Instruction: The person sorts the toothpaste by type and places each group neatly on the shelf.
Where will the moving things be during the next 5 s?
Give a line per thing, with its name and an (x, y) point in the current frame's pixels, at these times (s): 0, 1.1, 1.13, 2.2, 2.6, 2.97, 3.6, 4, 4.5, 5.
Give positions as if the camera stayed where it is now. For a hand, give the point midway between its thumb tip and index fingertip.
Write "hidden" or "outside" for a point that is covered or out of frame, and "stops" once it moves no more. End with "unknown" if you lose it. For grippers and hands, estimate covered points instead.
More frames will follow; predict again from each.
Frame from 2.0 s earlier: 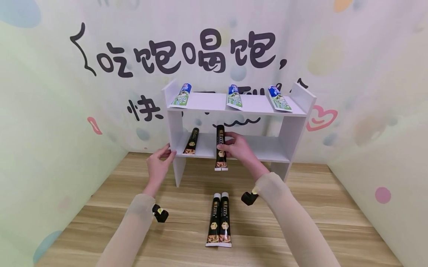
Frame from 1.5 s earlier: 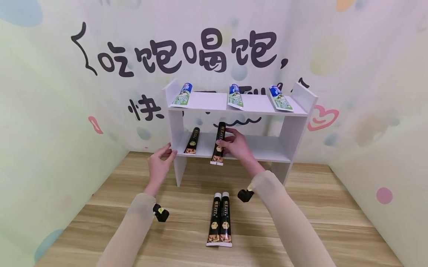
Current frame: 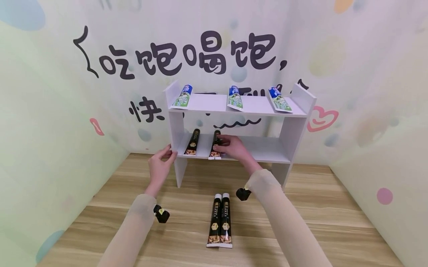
right hand: (214, 142) (214, 145) (214, 145) (222, 158) (226, 172) (228, 182) (229, 196) (228, 204) (224, 210) (222, 211)

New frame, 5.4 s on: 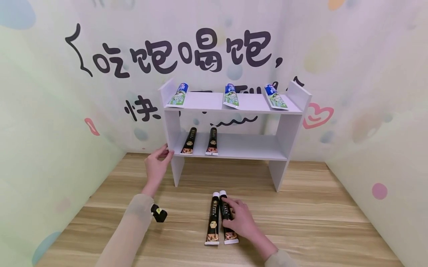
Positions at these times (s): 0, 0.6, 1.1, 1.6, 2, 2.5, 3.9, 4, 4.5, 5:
black toothpaste tube: (227, 217) (226, 217) (226, 218) (228, 216) (230, 211) (233, 201) (239, 158) (238, 155) (235, 145) (237, 142)
right hand: (223, 209) (221, 210) (222, 208) (225, 206) (228, 202) (232, 193) (238, 149) (238, 146) (237, 137) (236, 134)

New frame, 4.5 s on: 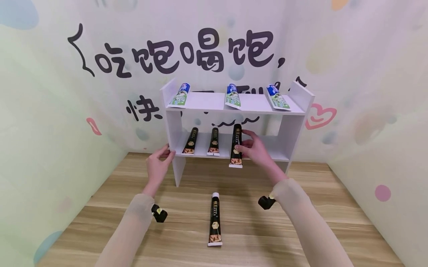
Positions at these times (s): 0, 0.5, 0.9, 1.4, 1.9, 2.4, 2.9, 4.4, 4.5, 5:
right hand: (238, 138) (238, 135) (238, 136) (238, 138) (236, 143) (235, 144) (235, 144) (225, 178) (224, 180) (219, 194)

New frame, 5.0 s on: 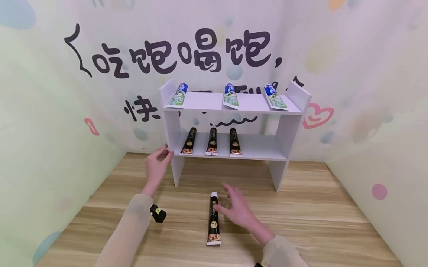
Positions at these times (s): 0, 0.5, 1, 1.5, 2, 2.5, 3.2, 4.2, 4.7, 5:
black toothpaste tube: (213, 219) (213, 219) (215, 219) (215, 216) (217, 219) (219, 223) (221, 224) (224, 210) (233, 192) (240, 176)
right hand: (217, 194) (212, 204) (213, 208) (215, 211) (215, 218) (216, 222) (218, 221) (223, 207) (232, 189) (240, 174)

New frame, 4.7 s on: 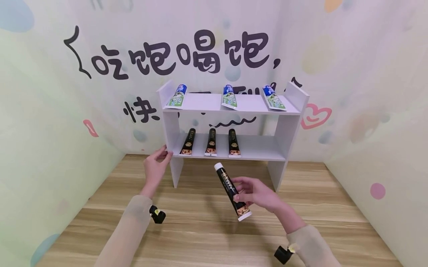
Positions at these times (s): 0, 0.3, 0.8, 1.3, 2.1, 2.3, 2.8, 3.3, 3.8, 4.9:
black toothpaste tube: (232, 192) (239, 177) (252, 154) (258, 143) (259, 144) (260, 145) (258, 147) (259, 146) stops
right hand: (231, 189) (239, 175) (252, 151) (258, 139) (257, 142) (257, 143) (257, 149) (257, 152) (259, 150) (262, 151)

